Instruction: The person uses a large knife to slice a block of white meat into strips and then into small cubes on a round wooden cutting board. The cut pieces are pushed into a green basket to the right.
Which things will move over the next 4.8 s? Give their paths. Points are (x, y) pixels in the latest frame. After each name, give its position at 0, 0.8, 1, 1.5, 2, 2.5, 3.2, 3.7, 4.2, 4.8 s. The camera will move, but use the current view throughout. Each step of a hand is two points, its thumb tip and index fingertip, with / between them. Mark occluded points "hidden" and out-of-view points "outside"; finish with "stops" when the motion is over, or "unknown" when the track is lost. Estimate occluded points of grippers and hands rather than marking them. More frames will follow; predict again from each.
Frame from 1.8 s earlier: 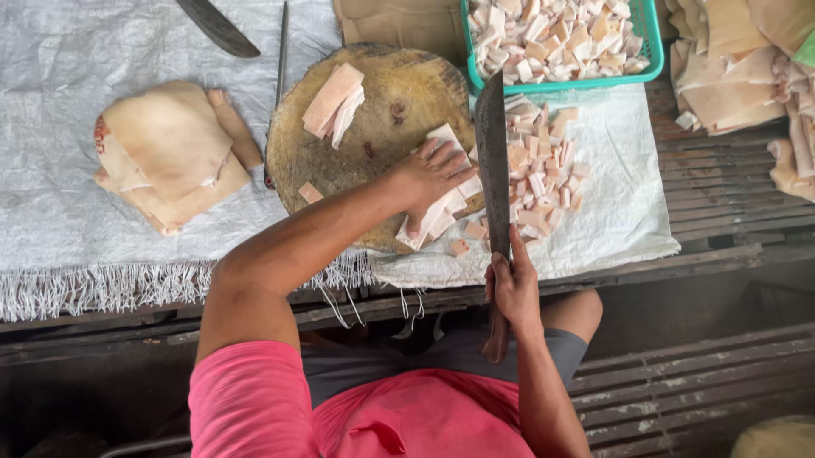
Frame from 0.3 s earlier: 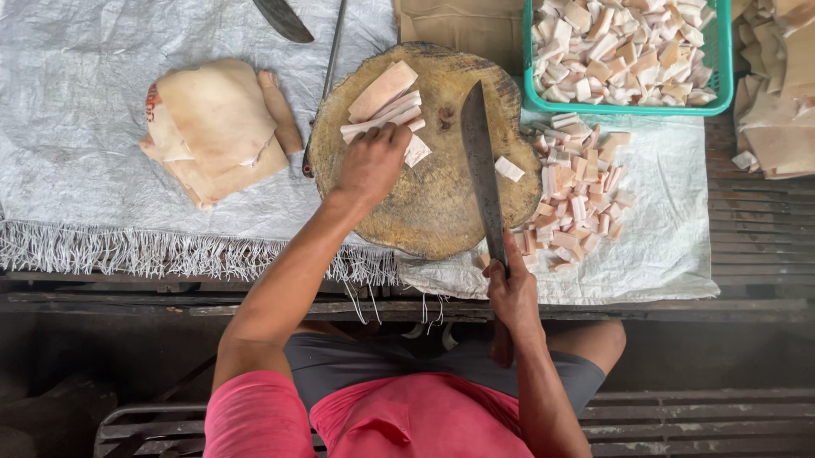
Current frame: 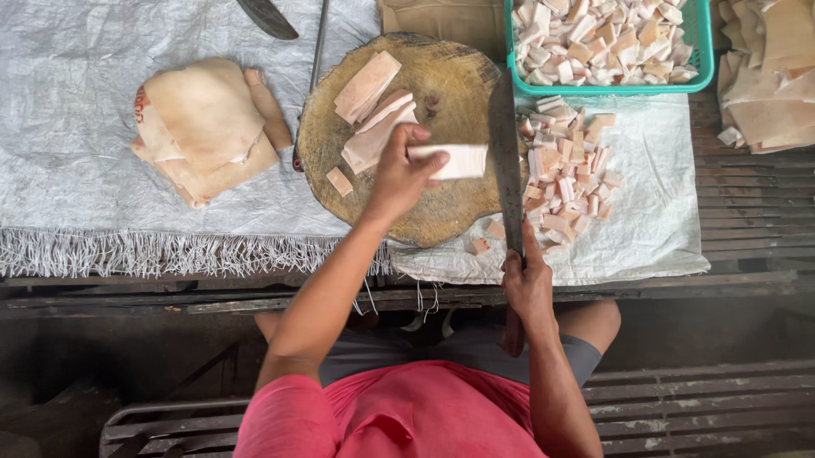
large knife: (509, 204) (551, 183) (494, 224) (485, 223) (484, 222) (478, 227) (490, 224) (520, 215) (520, 216) (524, 201)
white pork fat strip: (448, 160) (455, 198) (455, 198) (452, 199) (449, 201) (446, 201) (445, 202) hidden hidden hidden
white pork fat strip: (379, 140) (379, 140) (379, 140) (379, 140) (379, 140) (379, 140) (379, 140) (379, 140) (401, 133) (448, 201)
left hand: (443, 158)/(427, 149) (438, 219)/(434, 183) (438, 219)/(431, 188) (445, 217)/(436, 190) (444, 223)/(436, 188) (443, 219)/(435, 194) (432, 226)/(428, 206) (380, 157)/(358, 118) (393, 156)/(392, 141) (430, 227)/(417, 189)
right hand: (513, 257)/(526, 223) (543, 274)/(569, 249) (508, 283)/(514, 244) (500, 284)/(504, 246) (500, 285)/(507, 247) (498, 290)/(500, 252) (510, 297)/(518, 259) (529, 275)/(542, 239) (528, 273)/(540, 239) (533, 286)/(550, 252)

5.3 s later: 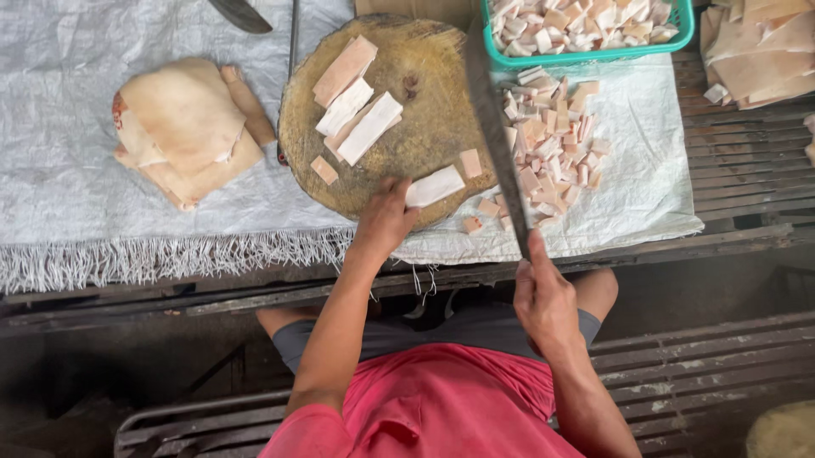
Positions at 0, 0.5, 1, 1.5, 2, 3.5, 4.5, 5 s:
large knife: (508, 182) (508, 182) (506, 188) (502, 198) (467, 214) (471, 208) (464, 214) (459, 213)
white pork fat strip: (369, 129) (369, 129) (369, 129) (369, 129) (377, 126) (431, 185) (429, 191) (427, 192)
left hand: (417, 210)/(406, 176) (424, 207)/(412, 176) (429, 205)/(416, 172) (432, 209)/(416, 176) (378, 159)/(355, 128) (416, 213)/(410, 171) (420, 206)/(413, 182) (424, 208)/(415, 189)
right hand: (524, 268)/(539, 233) (523, 270)/(539, 235) (520, 273)/(537, 243) (518, 286)/(533, 254) (500, 292)/(503, 252) (495, 270)/(496, 233) (491, 274)/(492, 239) (488, 277)/(488, 240)

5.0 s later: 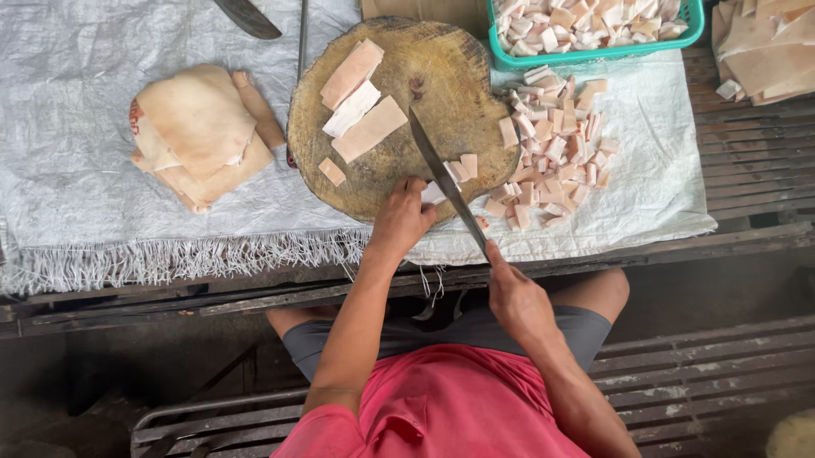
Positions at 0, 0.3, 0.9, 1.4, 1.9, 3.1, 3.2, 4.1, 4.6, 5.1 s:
large knife: (465, 214) (484, 204) (457, 227) (521, 205) (497, 202) (479, 205) (490, 201) (469, 207) (466, 211) (464, 215)
wide pork skin strip: (369, 130) (369, 130) (369, 130) (378, 127) (394, 132) (439, 186) (433, 190) stops
left hand: (430, 208)/(421, 189) (434, 213)/(416, 190) (379, 178)/(380, 160) (374, 154)/(348, 125) (393, 155)/(389, 149) (422, 209)/(413, 175) (424, 212)/(415, 180) (424, 211)/(419, 196) (428, 211)/(424, 199) (432, 208)/(425, 202)
right hand: (493, 278)/(494, 240) (503, 282)/(515, 251) (489, 286)/(488, 251) (524, 254)/(541, 219) (502, 248)/(509, 212) (501, 264)/(502, 225) (512, 262)/(516, 220) (498, 270)/(496, 230) (495, 271)/(494, 233) (493, 278)/(492, 239)

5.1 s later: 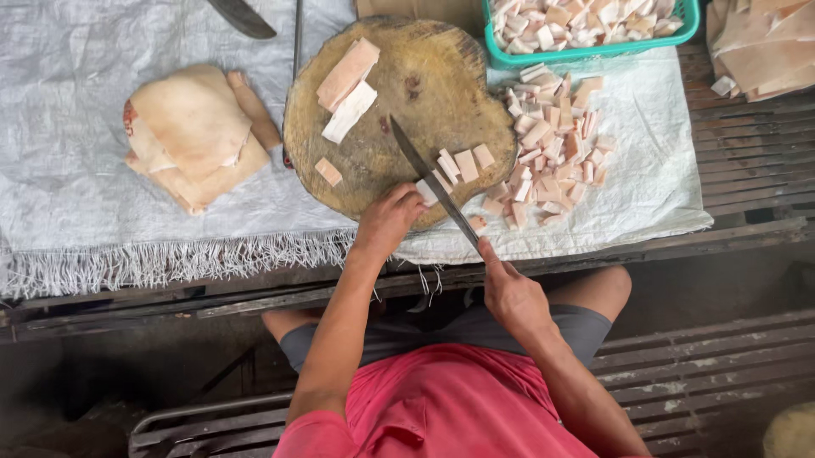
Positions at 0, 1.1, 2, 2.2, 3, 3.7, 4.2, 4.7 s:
large knife: (458, 216) (500, 202) (481, 196) (490, 180) (482, 201) (444, 232) (512, 193) (491, 203)
short white pork fat strip: (349, 112) (401, 147) (430, 189) (433, 188) (423, 194) (420, 182) hidden hidden
pink and white pork skin strip: (348, 74) (348, 74) (348, 74) (348, 74) (348, 74) (348, 74) (355, 72) (382, 104)
left hand: (426, 210)/(419, 204) (397, 165)/(395, 153) (419, 209)/(411, 188) (422, 205)/(412, 183) (426, 212)/(410, 196) (357, 158)/(349, 141) (361, 104)/(337, 71) (379, 137)/(369, 127)
right hand: (489, 277)/(487, 239) (514, 259)/(525, 223) (506, 260)/(510, 223) (510, 262)/(525, 232) (509, 275)/(514, 236) (484, 286)/(481, 249) (521, 244)/(532, 211) (501, 245)/(509, 212)

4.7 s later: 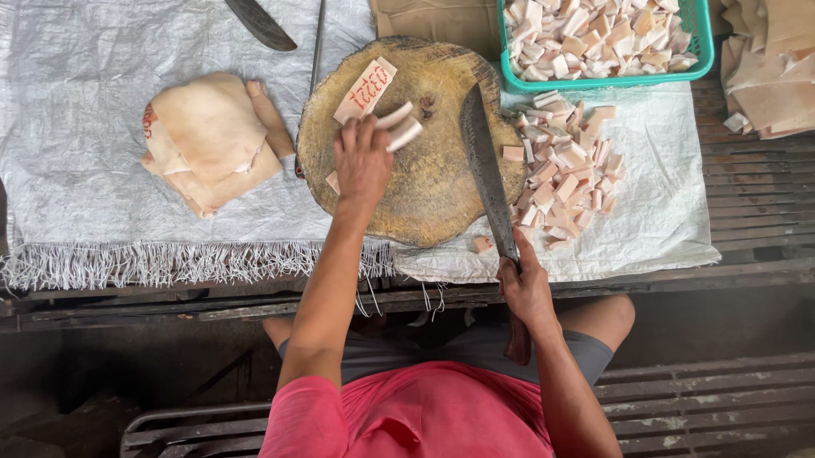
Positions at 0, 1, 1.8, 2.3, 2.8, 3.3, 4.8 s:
large knife: (498, 219) (494, 218) (464, 229) (456, 238) (487, 224) (515, 230) (495, 210)
pink and white pork skin strip: (393, 117) (433, 201) (436, 202) (427, 209) (474, 170) hidden hidden
narrow white pork fat strip: (401, 136) (382, 129) (382, 129) (382, 129) (388, 129) (422, 162) (431, 203)
left hand: (389, 147)/(379, 137) (419, 221)/(414, 203) (426, 221)/(420, 202) (418, 222)/(409, 205) (376, 145)/(367, 118) (416, 178)/(418, 169) (422, 217)/(416, 205)
right hand: (505, 262)/(515, 229) (520, 290)/(523, 247) (491, 295)/(490, 259) (491, 302)/(487, 266) (511, 286)/(515, 247) (523, 282)/(535, 247) (517, 291)/(528, 263)

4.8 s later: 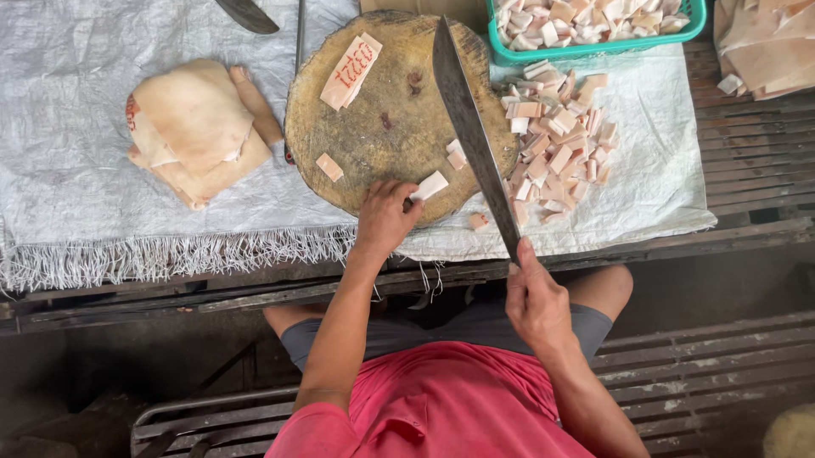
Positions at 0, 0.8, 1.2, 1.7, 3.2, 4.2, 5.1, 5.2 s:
large knife: (494, 191) (477, 213) (492, 200) (491, 201) (493, 175) (445, 220) (465, 224) (466, 222)
pork skin strip with red stamped numbers: (350, 70) (350, 70) (350, 70) (363, 73) (423, 190) (417, 198) (420, 187) (420, 188)
left hand: (420, 202)/(413, 190) (417, 204)/(411, 198) (362, 118)/(345, 95) (355, 106)/(338, 82) (394, 212)/(400, 201) (402, 214)/(403, 204) (409, 214)/(428, 198) (408, 212)/(420, 201)
right hand: (518, 272)/(529, 243) (502, 281)/(507, 243) (514, 255)/(524, 219) (500, 243)/(509, 212) (512, 254)/(523, 224) (483, 287)/(475, 248) (488, 282)/(493, 246) (490, 283)/(496, 247)

